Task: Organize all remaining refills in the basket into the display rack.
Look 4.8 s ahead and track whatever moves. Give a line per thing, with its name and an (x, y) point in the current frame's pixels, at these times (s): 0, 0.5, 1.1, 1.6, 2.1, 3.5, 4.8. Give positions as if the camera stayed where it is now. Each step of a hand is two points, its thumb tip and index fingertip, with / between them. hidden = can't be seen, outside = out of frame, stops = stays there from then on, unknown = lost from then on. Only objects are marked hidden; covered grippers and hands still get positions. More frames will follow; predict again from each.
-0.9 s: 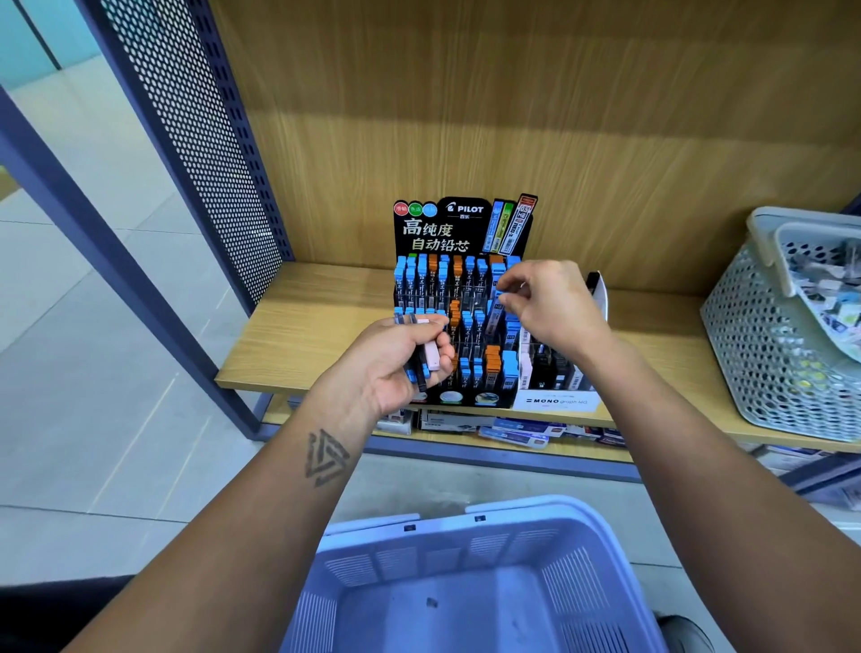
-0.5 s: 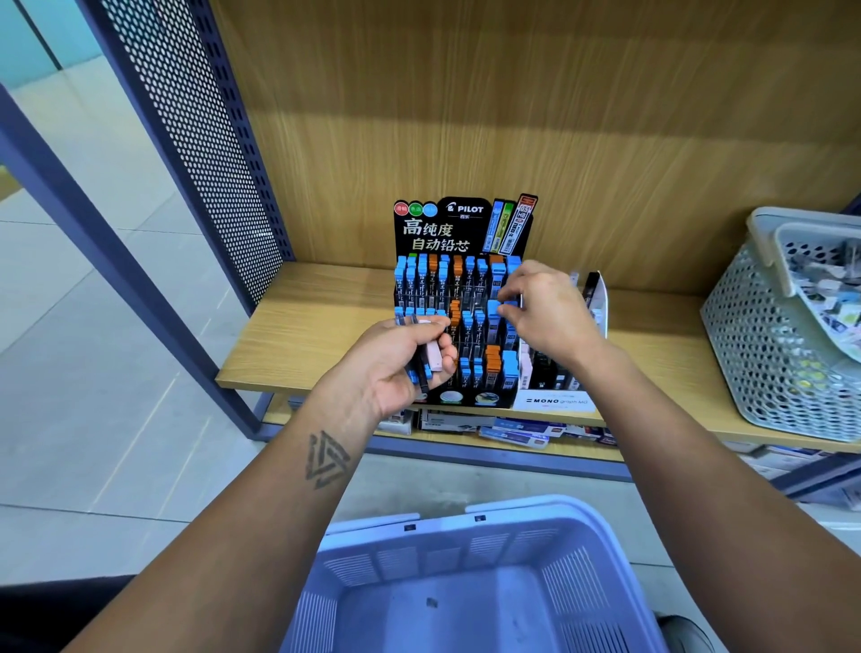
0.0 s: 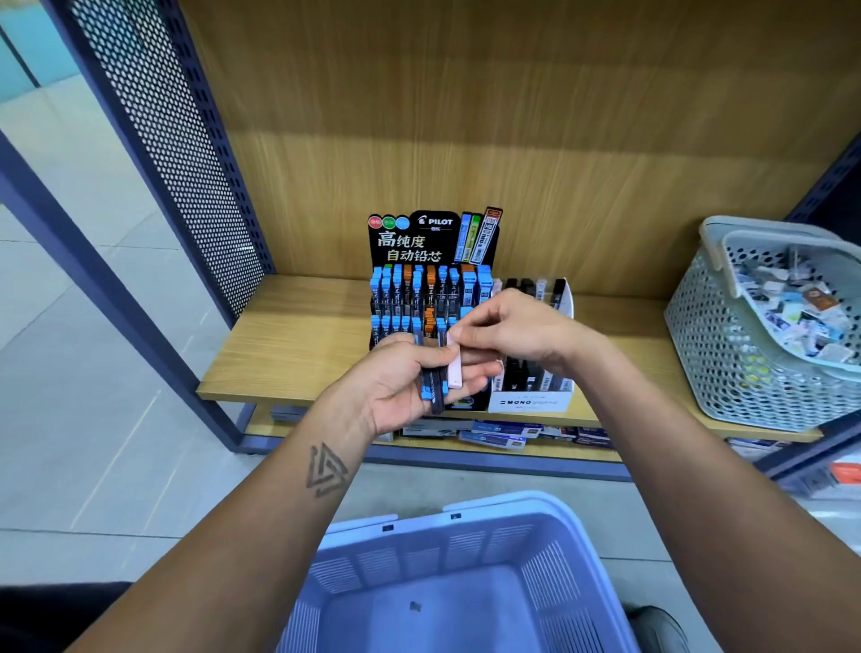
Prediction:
pink lead refill case: (455, 365) (517, 339) (530, 355) (531, 311) (502, 287) (499, 294) (499, 294)
black lead refill case: (437, 388) (469, 396) hidden hidden (465, 359) hidden (359, 361)
blue-capped lead refill tube: (443, 364) (468, 342) (494, 319) (490, 319) (457, 327) (505, 324) (405, 344)
blue-capped lead refill tube: (426, 377) (463, 377) (482, 319) (479, 318) (445, 352) (458, 363) (351, 359)
left hand: (462, 358)/(482, 356) (507, 360)/(517, 357) (523, 337)/(518, 334) (508, 337)/(504, 333) (471, 345)/(482, 331) (498, 343)/(501, 347) (370, 344)/(380, 339)
right hand: (455, 337)/(452, 345) (531, 322)/(520, 318) (539, 359)/(533, 327) (547, 289)/(548, 279) (506, 271)/(504, 266) (514, 315)/(515, 309) (407, 338)/(408, 337)

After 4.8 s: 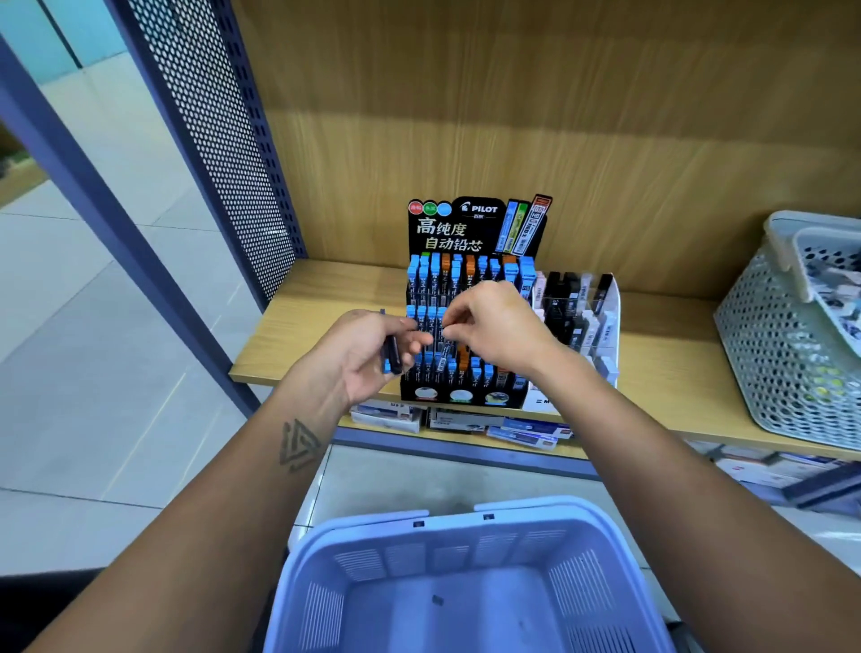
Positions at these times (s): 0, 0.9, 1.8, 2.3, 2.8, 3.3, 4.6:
black lead refill case: (393, 353) (411, 349) (598, 308) (599, 310) (611, 270) (616, 277) hidden
blue-capped lead refill tube: (385, 350) (395, 346) (515, 310) (522, 315) (500, 340) (508, 335) (535, 318)
left hand: (406, 335)/(415, 331) (425, 328)/(441, 327) (559, 322)/(561, 312) (564, 334)/(570, 324) (511, 310)/(523, 315) (518, 316)/(535, 318) (513, 317)/(517, 307)
right hand: (444, 331)/(444, 330) (447, 323)/(449, 332) (617, 319)/(614, 297) (619, 306)/(615, 287) (617, 258)/(616, 246) (629, 261)/(628, 249) (549, 329)/(553, 322)

